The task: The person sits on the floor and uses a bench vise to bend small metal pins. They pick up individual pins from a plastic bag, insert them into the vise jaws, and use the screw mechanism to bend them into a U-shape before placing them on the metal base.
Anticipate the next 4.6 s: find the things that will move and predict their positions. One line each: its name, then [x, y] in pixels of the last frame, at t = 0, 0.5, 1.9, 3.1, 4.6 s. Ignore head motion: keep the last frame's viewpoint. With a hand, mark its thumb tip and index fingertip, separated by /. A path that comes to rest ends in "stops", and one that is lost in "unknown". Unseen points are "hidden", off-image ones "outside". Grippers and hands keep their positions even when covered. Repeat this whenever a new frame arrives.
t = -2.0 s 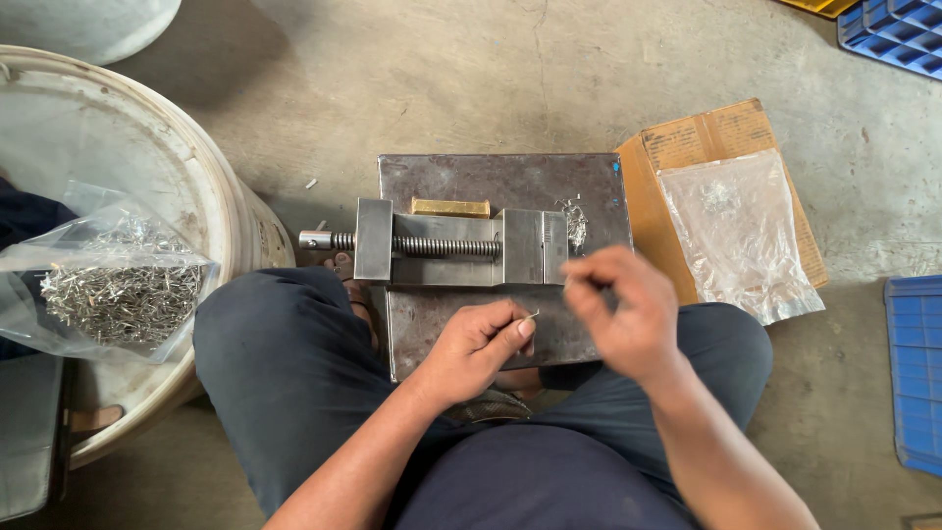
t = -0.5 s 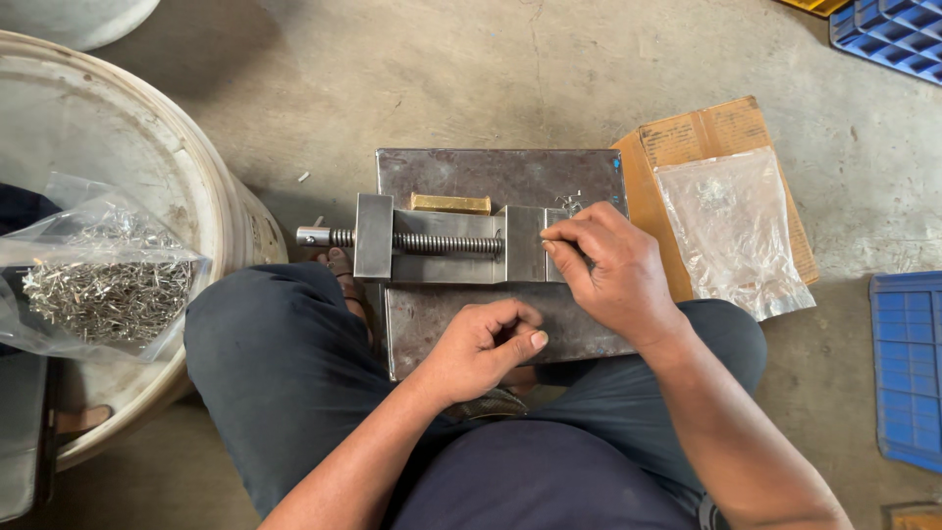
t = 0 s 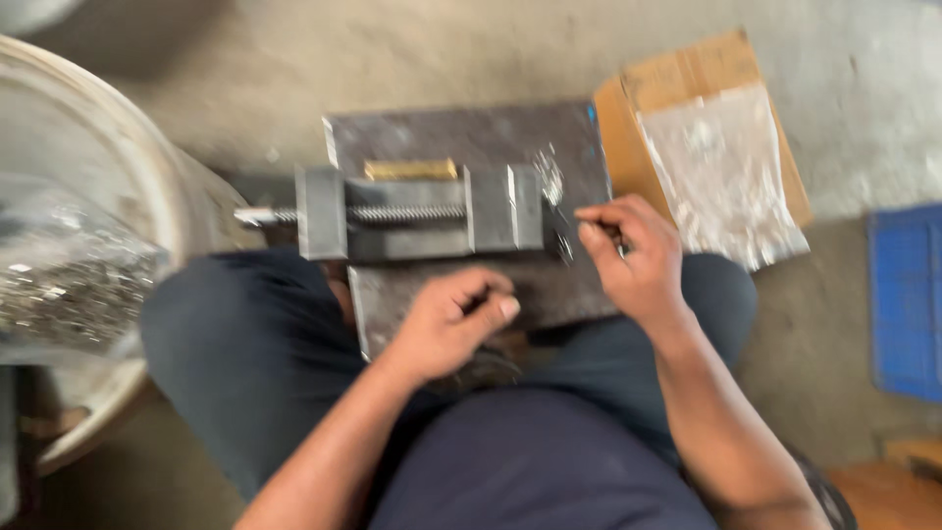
small metal pin: hidden [573, 253] [529, 292] [521, 210] hidden
right hand: [584, 228]/[580, 215] [584, 257]/[583, 244] [541, 293]/[540, 282] [532, 211]/[536, 203] [555, 280]/[556, 270]

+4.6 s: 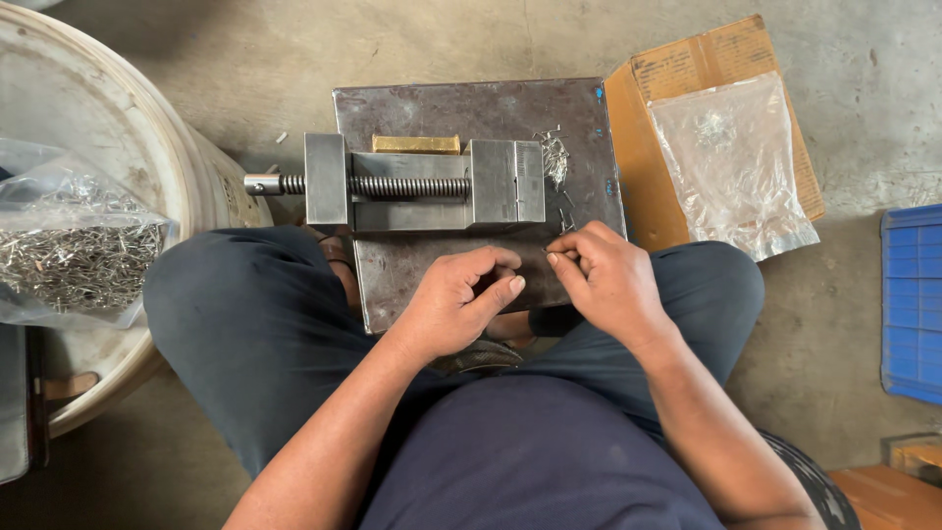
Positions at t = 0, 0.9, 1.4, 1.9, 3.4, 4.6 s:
small metal pin: [546, 252] [524, 270] [540, 215] [520, 193] hidden hidden
small metal pin: hidden hidden hidden hidden [527, 273] [512, 201]
left hand: [519, 283]/[516, 268] [523, 293]/[514, 292] [522, 292]/[516, 279] [519, 291]/[514, 276] [518, 280]/[520, 271] [515, 292]/[512, 278]
right hand: [553, 258]/[555, 248] [529, 268]/[525, 260] [546, 220]/[551, 214] [529, 191]/[533, 186] [543, 271]/[537, 274] [551, 196]/[547, 182]

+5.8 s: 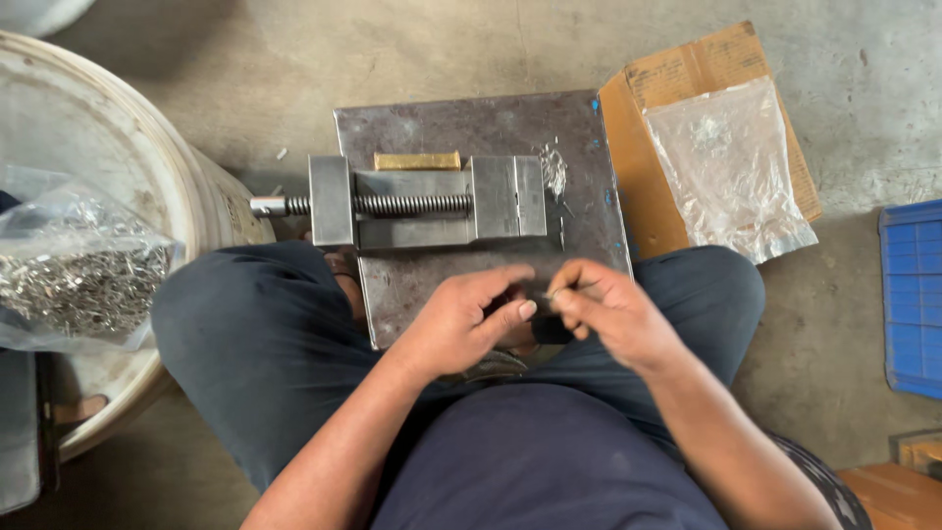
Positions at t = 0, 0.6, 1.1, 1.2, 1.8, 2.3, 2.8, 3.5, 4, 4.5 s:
small metal pin: [548, 296] [538, 231] [528, 218] [525, 218] hidden hidden hidden hidden hidden hidden
small metal pin: hidden hidden hidden hidden [563, 229] [566, 224] [557, 265] [534, 282] [529, 280] [527, 279]
right hand: [561, 296]/[557, 298] [547, 234]/[553, 228] [535, 218]/[538, 210] [534, 219]/[536, 209] [583, 242]/[582, 230] [573, 239]/[573, 228] [563, 259]/[567, 255] [543, 281]/[540, 276] stops

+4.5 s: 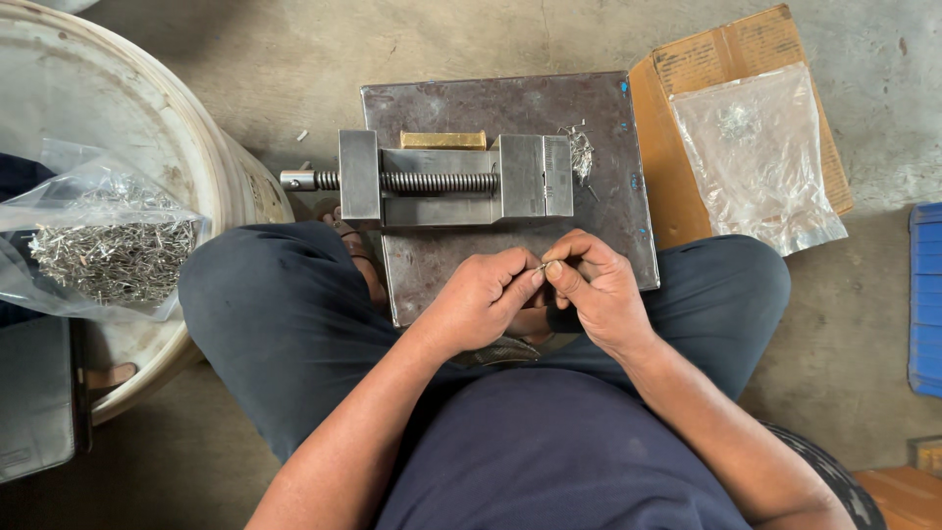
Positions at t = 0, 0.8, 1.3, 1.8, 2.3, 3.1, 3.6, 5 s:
small metal pin: [542, 265] [560, 218] [534, 206] hidden hidden hidden hidden hidden
small metal pin: hidden [531, 281] [527, 271] [539, 287] [542, 186] hidden hidden hidden
left hand: [542, 276]/[536, 284] [532, 293]/[519, 298] [531, 283]/[519, 294] [537, 295]/[527, 300] [534, 292]/[525, 283] [529, 285]/[523, 273] [531, 284]/[525, 274] [515, 282]/[516, 268]
right hand: [553, 266]/[551, 263] [567, 223]/[574, 216] [553, 216]/[555, 200] [547, 286]/[549, 277] [554, 187]/[558, 180] [602, 203]/[602, 192] [594, 197]/[586, 181] [556, 237]/[562, 232]

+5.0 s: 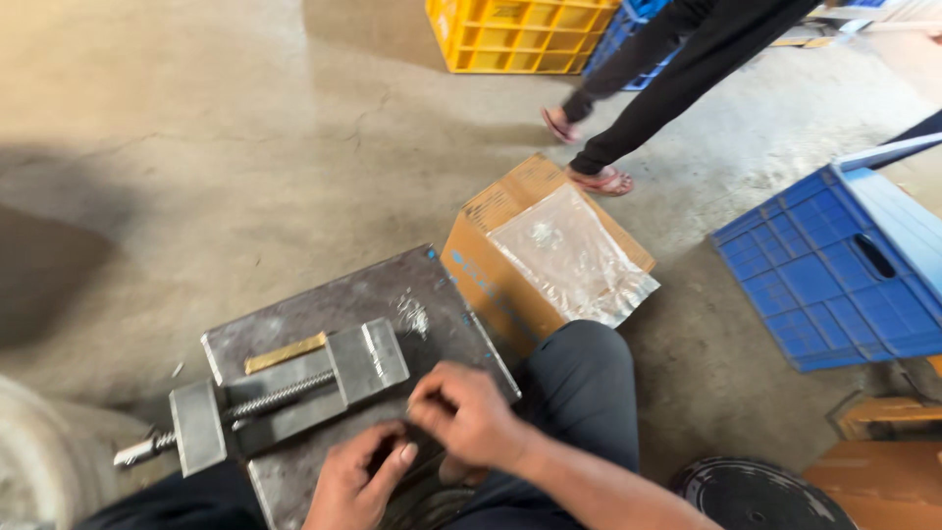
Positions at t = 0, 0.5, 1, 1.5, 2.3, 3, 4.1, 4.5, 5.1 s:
small metal pin: hidden [419, 416] [380, 391] [373, 395] hidden hidden hidden hidden hidden
small metal pin: hidden hidden hidden hidden hidden hidden [446, 382] [450, 387] [432, 423]
left hand: [407, 451]/[406, 436] [419, 434]/[418, 434] [411, 459]/[406, 445] [412, 461]/[408, 444] [415, 449]/[413, 436] [430, 415]/[422, 411] [436, 436]/[427, 419] [432, 440]/[421, 413] [427, 433]/[429, 432]
right hand: [416, 405]/[420, 398] [431, 417]/[429, 410] [401, 380]/[402, 371] [394, 386]/[392, 375] [427, 347]/[413, 329] [467, 361]/[460, 351] [451, 384]/[454, 377] [461, 386]/[460, 384] [451, 410]/[446, 416]

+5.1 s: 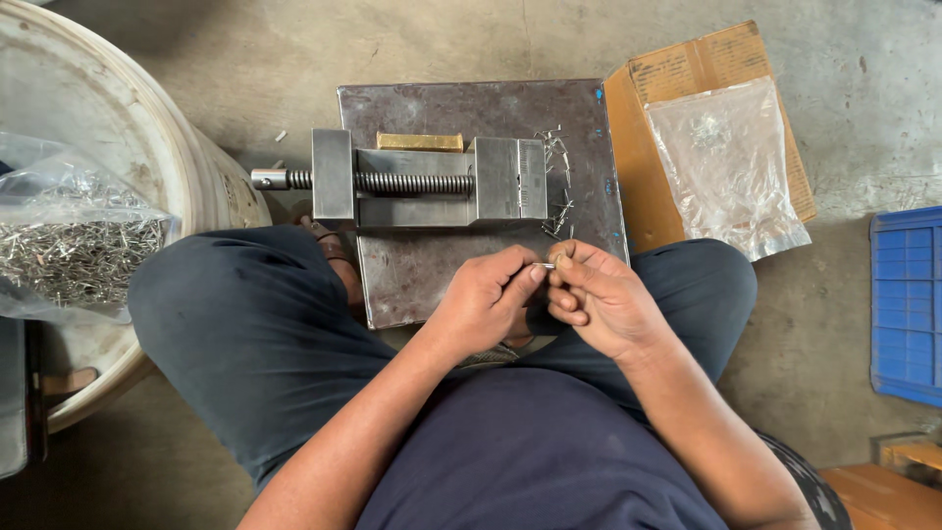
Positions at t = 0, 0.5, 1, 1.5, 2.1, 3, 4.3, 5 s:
small metal pin: [546, 265] [540, 274] [538, 270] [532, 263] [573, 214] hidden hidden hidden
left hand: [541, 271]/[540, 272] [529, 271]/[524, 292] [526, 273]/[523, 294] [521, 267]/[519, 289] [525, 265]/[522, 287] [516, 266]/[517, 288] [519, 263]/[530, 244] [524, 272]/[533, 252]
right hand: [568, 261]/[560, 265] [537, 272]/[537, 264] [541, 263]/[538, 260] [538, 266]/[532, 249] [584, 221]/[587, 212] [550, 262]/[552, 248] [569, 236]/[573, 231] [557, 259]/[562, 253]

